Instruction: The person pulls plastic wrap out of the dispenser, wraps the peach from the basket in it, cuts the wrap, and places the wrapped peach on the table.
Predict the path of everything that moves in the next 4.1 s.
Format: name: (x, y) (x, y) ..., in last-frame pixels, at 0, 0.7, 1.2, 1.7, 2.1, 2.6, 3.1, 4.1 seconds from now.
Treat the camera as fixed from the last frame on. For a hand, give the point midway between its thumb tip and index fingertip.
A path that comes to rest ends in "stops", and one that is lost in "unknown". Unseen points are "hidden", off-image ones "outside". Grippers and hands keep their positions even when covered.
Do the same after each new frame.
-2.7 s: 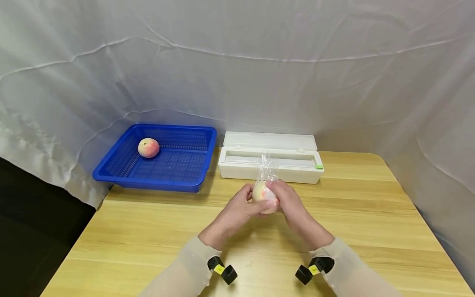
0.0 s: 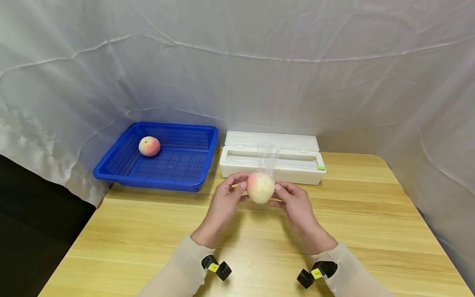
peach in clear plastic wrap: (260, 187) (259, 201) (259, 209) (261, 210) (264, 208) stops
left hand: (250, 179) (262, 198) (263, 207) (263, 208) (266, 206) (266, 208) (267, 208) (271, 210)
right hand: (275, 185) (287, 173) (285, 171) (286, 175) (277, 191) (282, 182) (285, 172) (267, 190)

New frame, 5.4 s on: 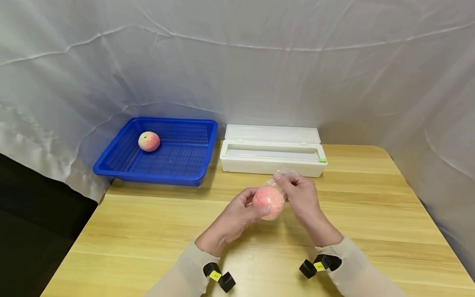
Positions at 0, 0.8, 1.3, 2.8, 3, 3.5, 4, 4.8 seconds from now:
peach in clear plastic wrap: (268, 203) (269, 205) (270, 213) (261, 205) (260, 209) (260, 208) (262, 203) (256, 194)
left hand: (269, 200) (269, 203) (269, 209) (270, 193) (275, 197) (268, 188) (266, 180) (260, 176)
right hand: (277, 179) (281, 179) (273, 190) (261, 191) (258, 197) (261, 197) (265, 190) (256, 198)

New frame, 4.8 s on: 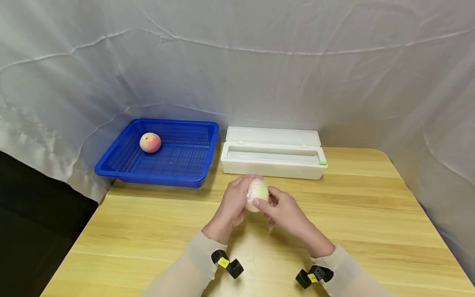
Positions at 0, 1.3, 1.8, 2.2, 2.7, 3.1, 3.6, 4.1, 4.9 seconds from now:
peach in clear plastic wrap: (257, 196) (260, 199) (262, 199) (260, 198) (264, 198) (268, 196) (268, 198) (269, 195) (263, 202)
left hand: (261, 178) (261, 182) (263, 179) (254, 174) (266, 175) (267, 177) (268, 185) (265, 183) (264, 182)
right hand: (257, 199) (259, 191) (266, 176) (261, 181) (267, 182) (272, 182) (272, 184) (273, 181) (265, 183)

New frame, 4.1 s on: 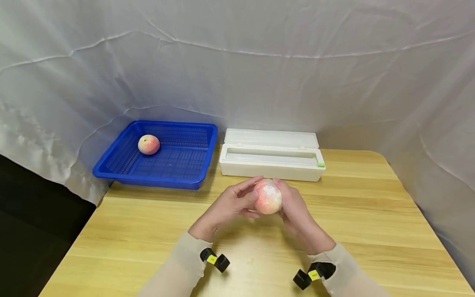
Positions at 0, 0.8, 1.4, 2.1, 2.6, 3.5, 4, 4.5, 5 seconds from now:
peach in clear plastic wrap: (267, 197) (261, 204) (258, 206) (250, 199) (251, 200) (258, 192) (262, 191) (267, 187) (266, 190)
left hand: (264, 185) (262, 183) (259, 185) (252, 185) (253, 180) (252, 177) (260, 183) (259, 181) (261, 188)
right hand: (272, 183) (264, 185) (261, 187) (253, 196) (254, 194) (262, 189) (262, 189) (267, 186) (266, 189)

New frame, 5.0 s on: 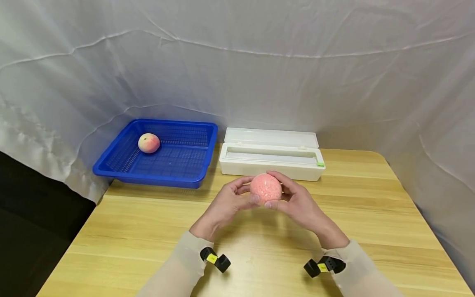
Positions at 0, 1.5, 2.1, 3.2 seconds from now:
peach in clear plastic wrap: (266, 189) (350, 190) (350, 179) hidden
left hand: (261, 187) (251, 198) (252, 199) unknown
right hand: (266, 188) (349, 187) (349, 177) unknown

